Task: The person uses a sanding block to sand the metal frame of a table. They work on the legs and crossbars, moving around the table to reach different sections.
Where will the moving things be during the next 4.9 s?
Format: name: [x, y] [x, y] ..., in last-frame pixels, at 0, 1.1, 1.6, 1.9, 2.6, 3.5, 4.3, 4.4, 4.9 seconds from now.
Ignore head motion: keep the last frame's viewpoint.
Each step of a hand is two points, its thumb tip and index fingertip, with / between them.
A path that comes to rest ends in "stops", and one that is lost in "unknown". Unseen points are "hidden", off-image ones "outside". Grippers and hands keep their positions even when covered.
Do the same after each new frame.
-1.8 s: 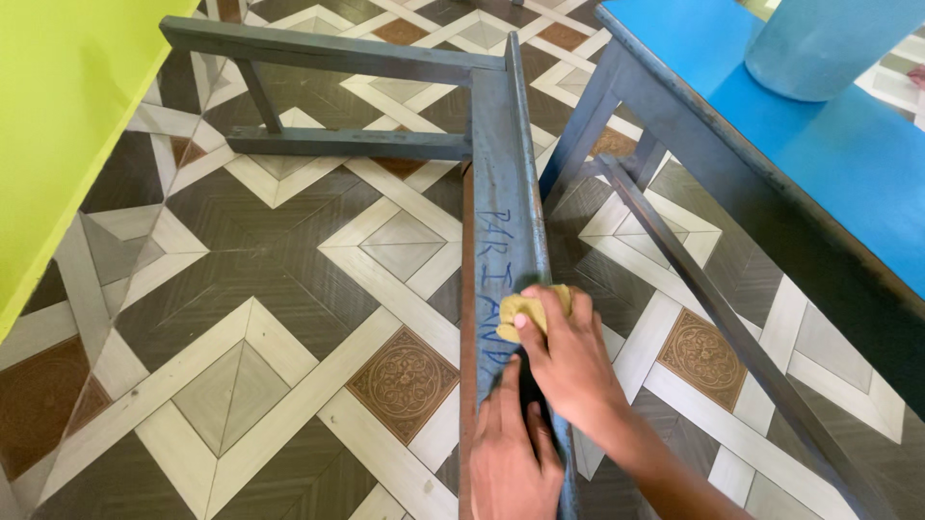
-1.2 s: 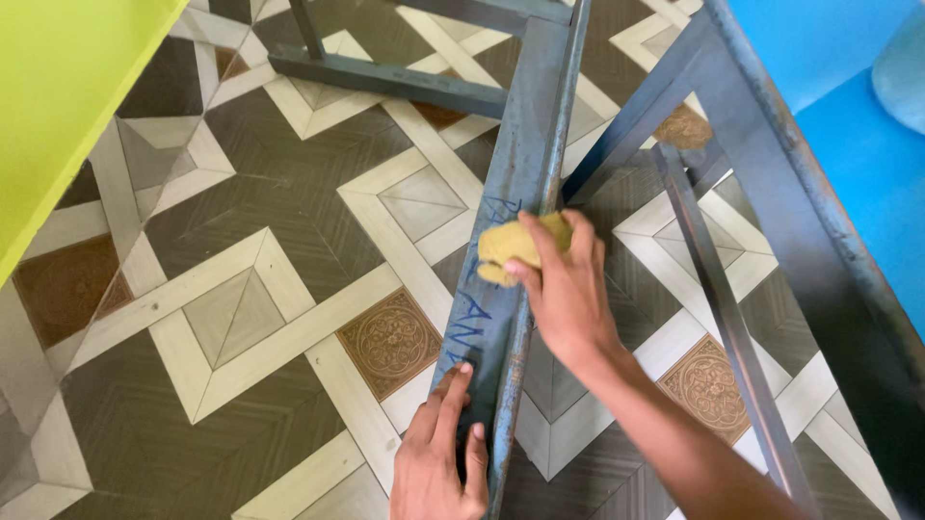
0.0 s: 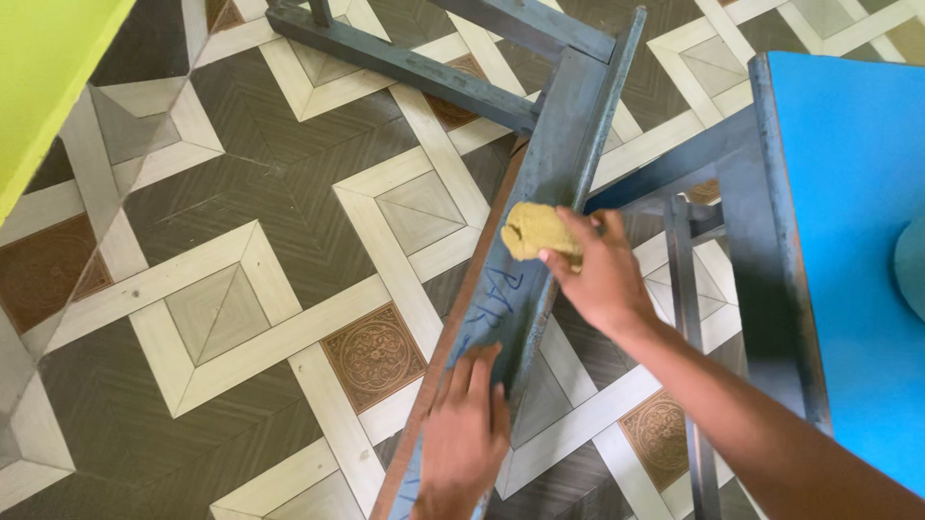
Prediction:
yellow sanding sponge: [542, 233] [562, 142] [556, 110] [543, 67] [536, 80] [556, 39] [531, 8] outside outside
left hand: [493, 395]/[490, 354] [549, 163]/[548, 135] [546, 137]/[547, 124] [521, 94]/[528, 76] [525, 86]/[529, 76] [542, 39]/[551, 33] [508, 15]/outside [482, 8]/outside outside
right hand: [548, 254]/[563, 209] [574, 164]/[567, 133] [576, 120]/[559, 101] [559, 77]/[545, 49] [532, 80]/[541, 49] [546, 68]/[566, 33] [527, 34]/outside [507, 17]/outside outside

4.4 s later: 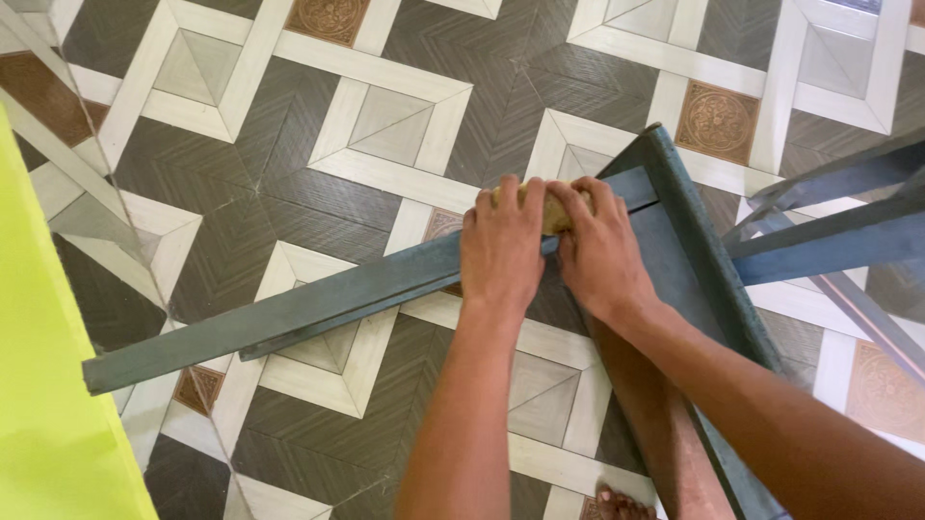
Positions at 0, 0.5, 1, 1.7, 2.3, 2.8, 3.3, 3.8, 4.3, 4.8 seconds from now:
yellow sanding sponge: [549, 211] [427, 257] [592, 227] [379, 284] [498, 270] [428, 293] [200, 381] [284, 355] [425, 307] [190, 392]
left hand: [525, 237]/[532, 188] [418, 293]/[415, 244] [581, 262]/[590, 221] [366, 317]/[360, 276] [494, 306]/[489, 268] [422, 327]/[419, 283] [197, 418]/[180, 375] [285, 388]/[267, 344] [411, 350]/[411, 300] [177, 431]/[169, 386]
right hand: [567, 238]/[553, 180] [449, 285]/[427, 246] [623, 249]/[605, 210] [403, 309]/[374, 273] [524, 291]/[502, 252] [462, 313]/[435, 275] [230, 403]/[190, 372] [317, 377]/[280, 342] [449, 330]/[427, 289] [228, 406]/[183, 378]

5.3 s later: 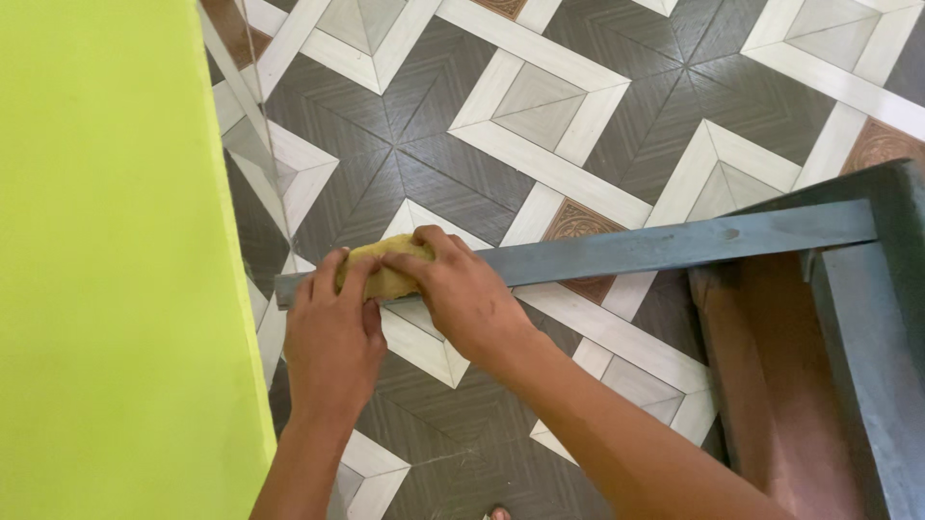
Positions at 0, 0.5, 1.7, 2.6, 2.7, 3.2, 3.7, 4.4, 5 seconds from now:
yellow sanding sponge: [387, 267] [536, 234] [634, 242] [679, 237] [739, 229] [836, 201] [786, 223] [622, 245] [472, 288]
left hand: [371, 306]/[369, 261] [517, 272]/[517, 228] [615, 287]/[621, 231] [659, 277]/[663, 227] [715, 263]/[728, 223] [803, 230]/[828, 193] [752, 253]/[781, 211] [600, 282]/[615, 229] [460, 325]/[463, 272]
right hand: [430, 291]/[384, 255] [570, 260]/[536, 220] [673, 262]/[646, 221] [719, 261]/[686, 217] [788, 257]/[748, 211] [889, 231]/[856, 183] [824, 253]/[803, 206] [656, 271]/[633, 227] [505, 309]/[475, 274]

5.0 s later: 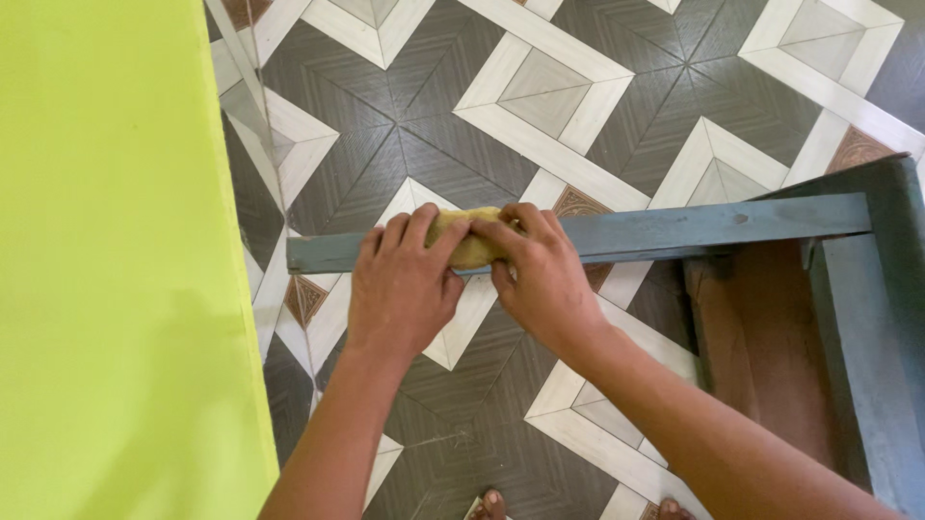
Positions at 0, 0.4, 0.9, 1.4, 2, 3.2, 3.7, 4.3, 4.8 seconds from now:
yellow sanding sponge: [468, 237] [341, 265] [325, 259] [425, 235] [570, 224] [860, 241] [909, 355] [906, 332] [897, 237]
left hand: [452, 275]/[460, 220] [326, 302]/[326, 252] [314, 300]/[311, 251] [409, 275]/[411, 226] [544, 258]/[559, 208] [809, 267]/[854, 233] [871, 362]/[910, 348] [888, 336]/[912, 324] [852, 241]/[889, 222]
right hand: [500, 262]/[473, 221] [376, 285]/[341, 252] [379, 281]/[324, 248] [473, 259]/[429, 221] [602, 245]/[578, 209] [903, 273]/[887, 231] outside [918, 377]/outside [911, 268]/[916, 227]

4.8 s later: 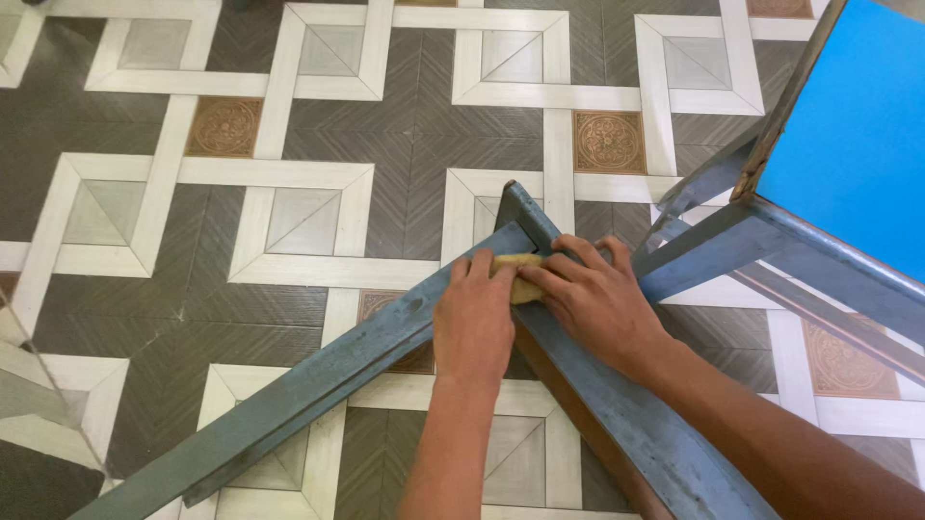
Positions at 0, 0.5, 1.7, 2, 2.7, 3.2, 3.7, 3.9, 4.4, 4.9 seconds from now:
yellow sanding sponge: [519, 277] [557, 353] [485, 274] [497, 325] [389, 358] [430, 354] [426, 346] [395, 362] [435, 313] [357, 370]
left hand: [495, 297]/[508, 267] [541, 391]/[545, 347] [459, 307]/[476, 267] [478, 366]/[486, 317] [385, 398]/[377, 354] [417, 392]/[418, 359] [416, 366]/[414, 339] [388, 382]/[382, 356] [421, 333]/[423, 311] [357, 390]/[347, 370]
right hand: [544, 296]/[522, 266] [590, 376]/[564, 348] [521, 293]/[492, 263] [534, 347]/[500, 317] [425, 372]/[398, 350] [465, 361]/[442, 345] [442, 354]/[430, 338] [415, 371]/[401, 357] [449, 314]/[444, 301] [381, 376]/[365, 365]

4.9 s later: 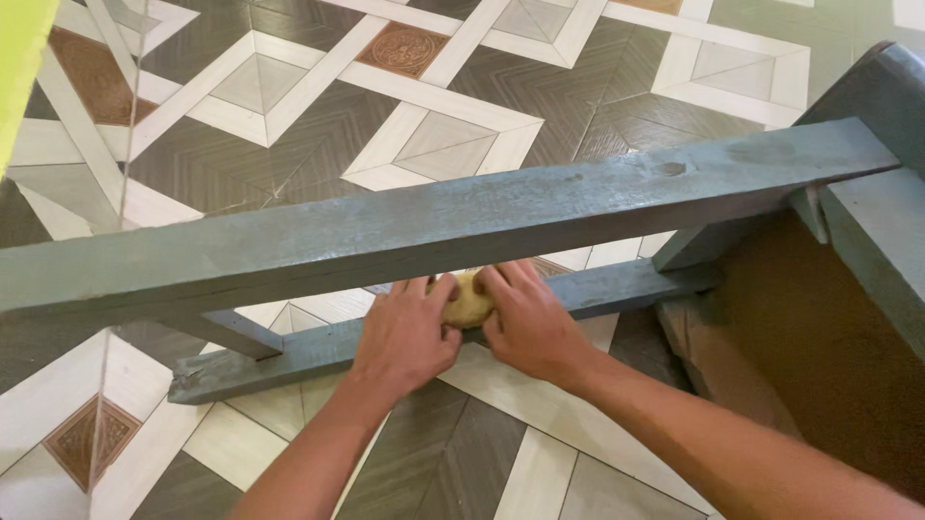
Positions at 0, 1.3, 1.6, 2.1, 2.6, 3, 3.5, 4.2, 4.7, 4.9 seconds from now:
yellow sanding sponge: [465, 298] [383, 334] [309, 345] [433, 328] [580, 289] [551, 296] [359, 328] [488, 297] [517, 299] [458, 317]
left hand: [452, 331]/[448, 297] [351, 370]/[363, 329] [274, 380]/[289, 345] [400, 363]/[409, 323] [565, 318]/[571, 283] [526, 326]/[535, 295] [329, 363]/[339, 326] [457, 327]/[465, 296] [494, 325]/[506, 295] [429, 350]/[439, 315]
right hand: [497, 315]/[483, 290] [414, 352]/[398, 324] [364, 353]/[318, 338] [470, 347]/[439, 317] [614, 299]/[594, 271] [591, 306]/[559, 273] [399, 331]/[363, 306] [524, 311]/[499, 280] [541, 299]/[531, 270] [482, 329]/[471, 293]

